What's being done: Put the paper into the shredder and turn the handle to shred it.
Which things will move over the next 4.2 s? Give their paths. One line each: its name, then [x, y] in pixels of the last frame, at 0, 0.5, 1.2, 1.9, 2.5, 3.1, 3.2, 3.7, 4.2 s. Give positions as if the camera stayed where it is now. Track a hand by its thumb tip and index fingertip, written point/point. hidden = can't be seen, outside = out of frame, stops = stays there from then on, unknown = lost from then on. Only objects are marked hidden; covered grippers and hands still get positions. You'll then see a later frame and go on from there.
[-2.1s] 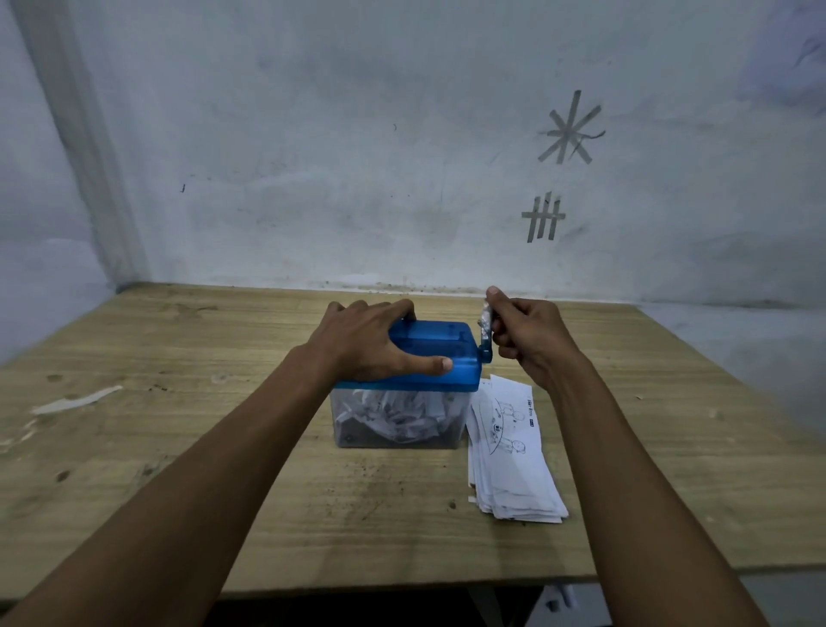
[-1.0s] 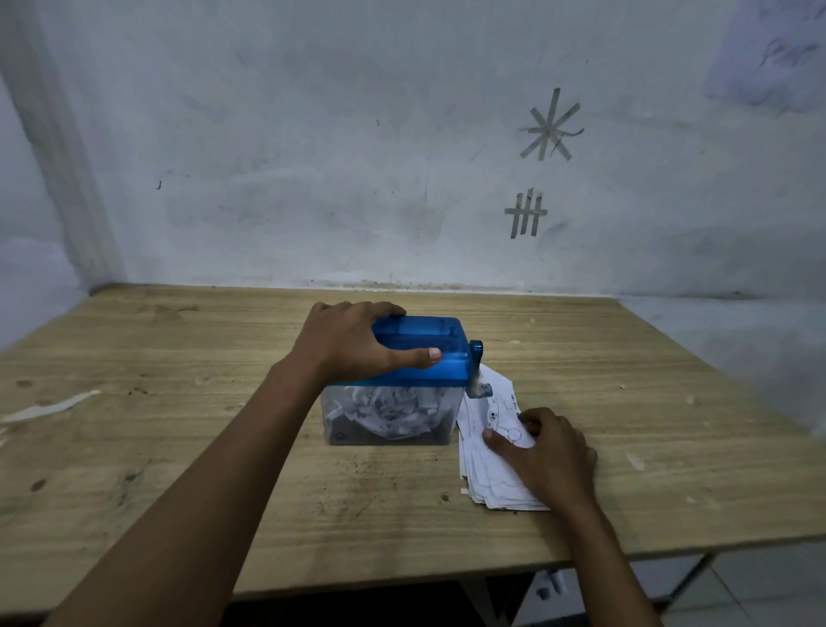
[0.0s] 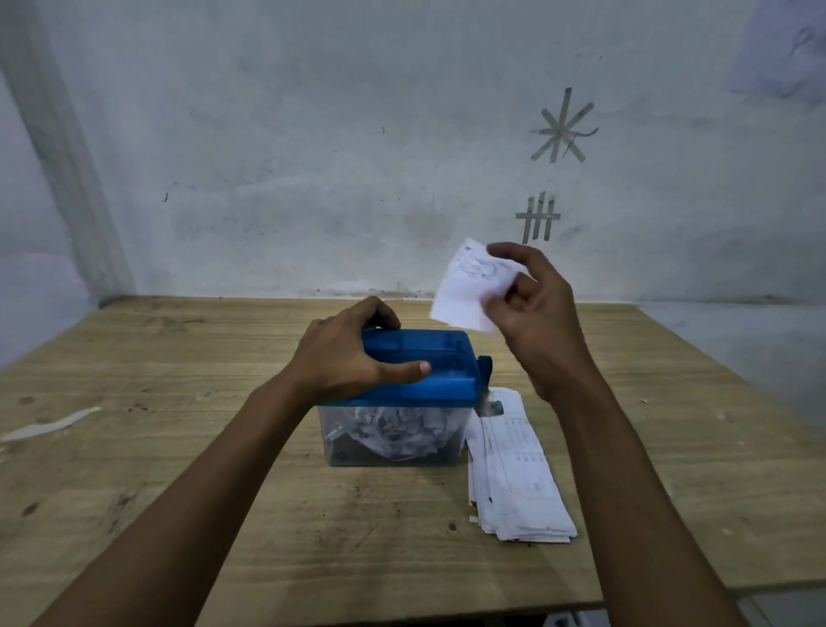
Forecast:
shredder crank handle: [485, 392] [485, 392] [485, 392] [484, 360] [503, 354] [486, 364] [486, 373] [485, 388] [493, 336]
paper strip with cartoon drawing: [472, 284] [412, 296] [404, 317] [398, 324] [398, 321] [401, 321] [438, 321] stops
left hand: [430, 362]/[399, 332] [411, 341]/[397, 311] [397, 337]/[401, 320] [400, 337]/[399, 330] [410, 341]/[395, 320] [437, 356]/[396, 319] [440, 364]/[396, 319] [446, 371]/[391, 332] [443, 381]/[399, 333]
right hand: [485, 305]/[485, 257] [424, 320]/[433, 284] [453, 318]/[464, 310] [473, 337]/[489, 351] [486, 362]/[478, 360] [462, 336]/[468, 374] [463, 353]/[462, 387] [495, 400]/[485, 417] [501, 297]/[491, 317]

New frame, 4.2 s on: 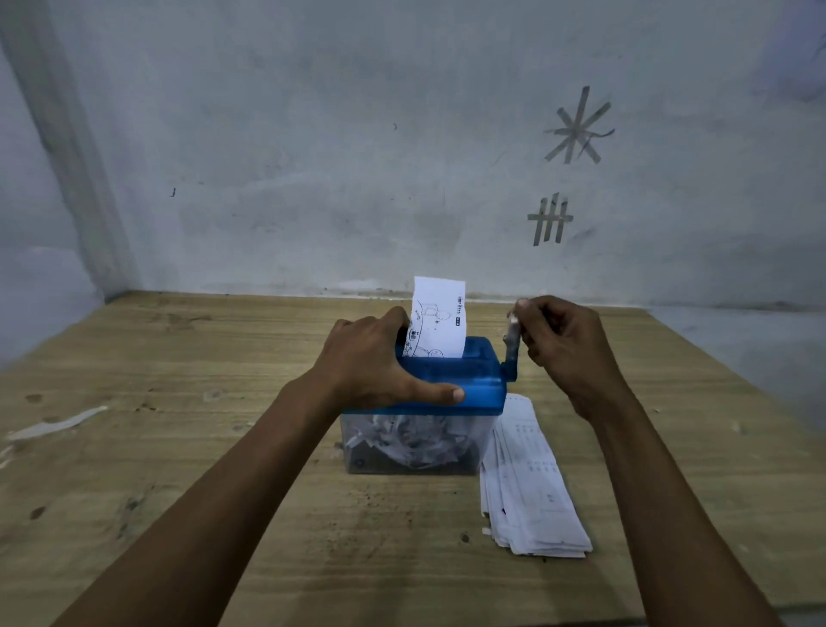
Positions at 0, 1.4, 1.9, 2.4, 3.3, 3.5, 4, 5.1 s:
shredder crank handle: [512, 345] [529, 370] [515, 384] [516, 407] [518, 340] [513, 374] [528, 394] [507, 389]
left hand: [459, 389]/[412, 337] [469, 388]/[431, 337] [470, 389]/[421, 347] [473, 389]/[421, 350] [468, 390]/[422, 350] [470, 383]/[424, 346] [464, 373]/[430, 333] [469, 364]/[428, 333]
right hand: [518, 302]/[507, 323] [536, 352]/[528, 353] [494, 349]/[483, 366] [518, 411]/[506, 437] [506, 302]/[504, 322] [499, 363]/[488, 369] [519, 400]/[519, 431] [506, 394]/[502, 411]

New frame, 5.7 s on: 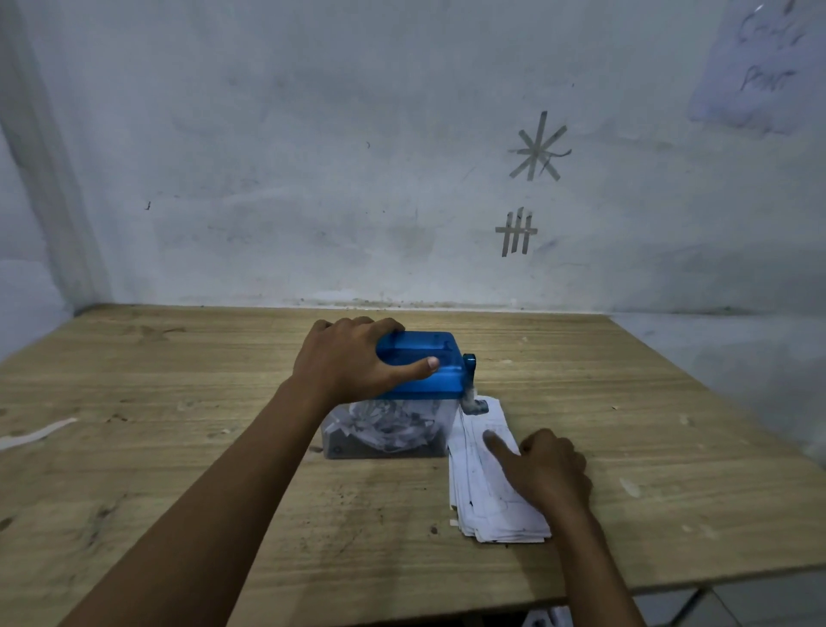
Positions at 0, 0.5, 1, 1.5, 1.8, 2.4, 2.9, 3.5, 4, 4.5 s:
shredder crank handle: [470, 389] [470, 389] [470, 389] [470, 389] [470, 389] [470, 389] [470, 389] [470, 389] [473, 370] [473, 367]
paper strip with perforated edge: [494, 463] [495, 443] [506, 427] [511, 419] [516, 377] [445, 290] [396, 312] [390, 320] [399, 330] [396, 333]
left hand: [431, 357]/[402, 328] [432, 356]/[406, 325] [432, 356]/[406, 326] [433, 357]/[404, 330] [433, 362]/[405, 334] [427, 356]/[404, 329] [396, 324]/[390, 319] [392, 340]/[384, 318] [390, 346]/[390, 328] [386, 340]/[391, 327]
right hand: [485, 437]/[517, 456] [492, 433]/[507, 434] [509, 430]/[521, 444] [521, 406]/[522, 425] [527, 361]/[526, 360] [456, 303]/[455, 286] [408, 330]/[417, 307] [399, 335]/[414, 313] [448, 347]/[449, 382] [449, 346]/[481, 362]

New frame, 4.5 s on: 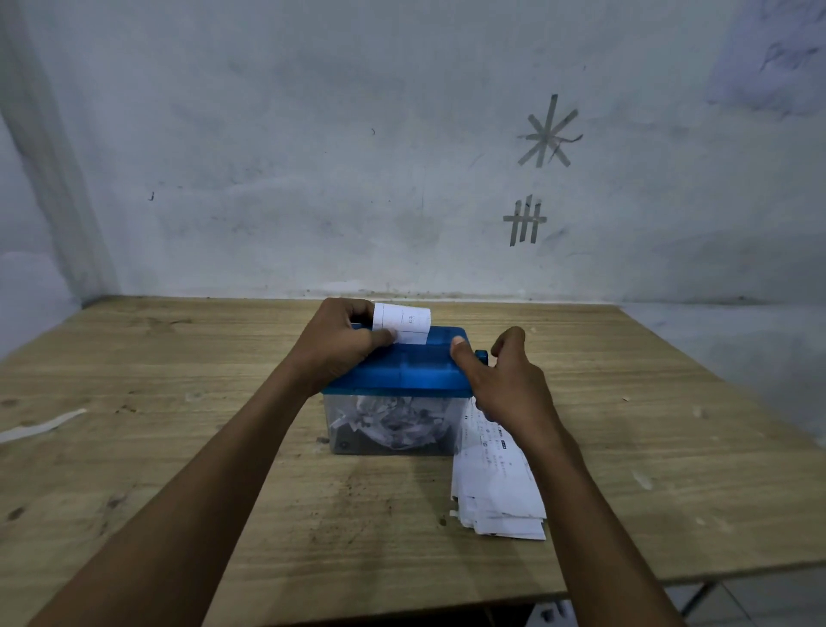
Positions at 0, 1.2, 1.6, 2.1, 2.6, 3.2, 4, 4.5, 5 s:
shredder crank handle: [483, 358] [484, 355] [476, 372] [495, 343] [485, 362] [499, 358] [483, 374] [501, 369] [490, 338]
paper strip with perforated edge: [403, 323] [399, 314] [438, 307] stops
left hand: [392, 331]/[397, 318] [431, 346]/[390, 318] [441, 365]/[382, 328] [445, 372]/[393, 328] [443, 368]/[396, 325] [445, 370]/[404, 335] [449, 375]/[407, 340] [450, 377]/[413, 334] [448, 372]/[418, 336]
right hand: [456, 337]/[489, 353] [462, 318]/[465, 343] [472, 380]/[464, 393] [500, 309]/[499, 331] [468, 341]/[464, 356] [504, 355]/[503, 373] [478, 384]/[464, 386] [500, 381]/[498, 373] [487, 306]/[486, 327]

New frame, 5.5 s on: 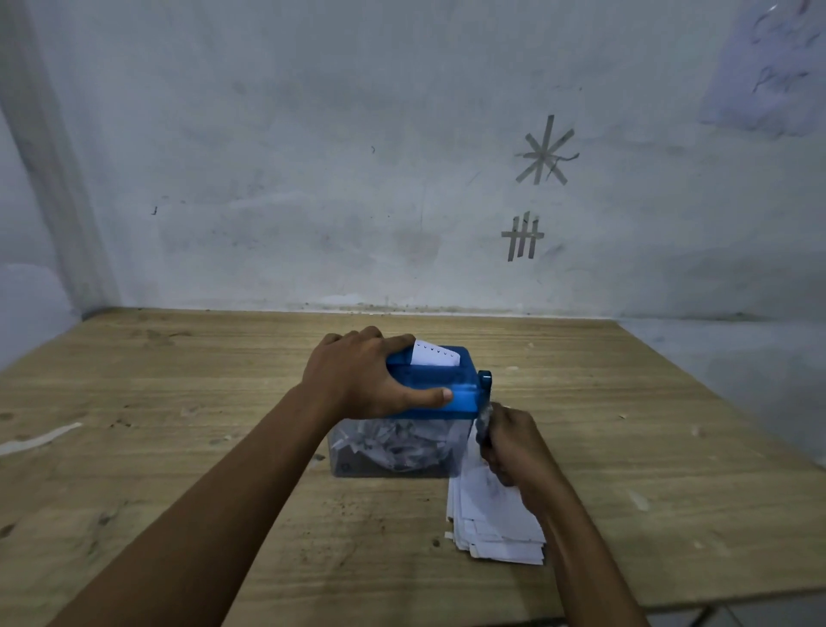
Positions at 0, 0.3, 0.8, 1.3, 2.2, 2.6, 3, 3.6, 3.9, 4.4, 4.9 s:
shredder crank handle: [484, 407] [502, 392] [491, 386] [490, 414] [489, 402] [491, 425] stops
paper strip with bold writing: [498, 489] [498, 489] [498, 489] [498, 489] [498, 489] [498, 489] [528, 467] [552, 390] [500, 338] [415, 327] [404, 341]
left hand: [445, 390]/[413, 340] [445, 395]/[417, 342] [443, 396]/[418, 341] [448, 395]/[416, 341] [447, 397]/[417, 339] [445, 397]/[418, 339] [446, 396]/[418, 340] [447, 395]/[419, 340] [430, 379]/[418, 346] [417, 369]/[406, 341] [399, 357]/[403, 328]
right hand: [491, 413]/[479, 438] [501, 383]/[500, 380] [477, 353]/[474, 375] [504, 405]/[500, 444] [491, 406]/[484, 418] [500, 429]/[535, 452] [499, 453]/[538, 443] [537, 364]/[539, 343] [496, 325]/[494, 309] [422, 327]/[428, 305] [427, 335]/[438, 310]

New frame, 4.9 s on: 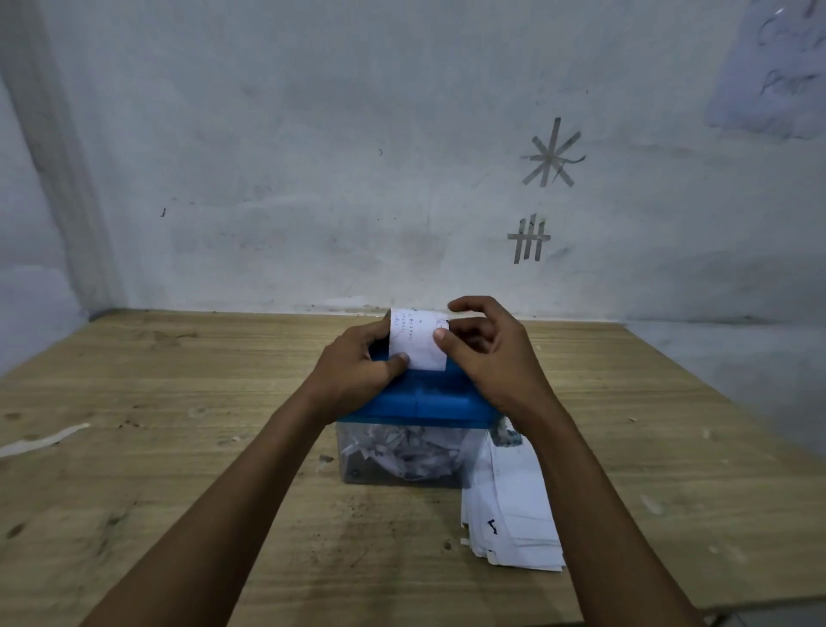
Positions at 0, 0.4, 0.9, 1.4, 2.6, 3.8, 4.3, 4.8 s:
shredder crank handle: [502, 432] [505, 394] [507, 385] [508, 377] [508, 367] [510, 374] [506, 389] [512, 384]
left hand: [409, 356]/[412, 328] [411, 360]/[414, 333] [410, 362]/[411, 339] [406, 359]/[410, 333] [454, 384]/[403, 349] [457, 397]/[408, 345] [461, 397]/[409, 339] [462, 398]/[416, 350]
right hand: [437, 334]/[449, 310] [472, 367]/[487, 408] [461, 358]/[504, 381] [505, 328]/[502, 376] [516, 300]/[512, 326] [516, 297]/[515, 333] [489, 377]/[479, 393] [552, 317]/[528, 368]

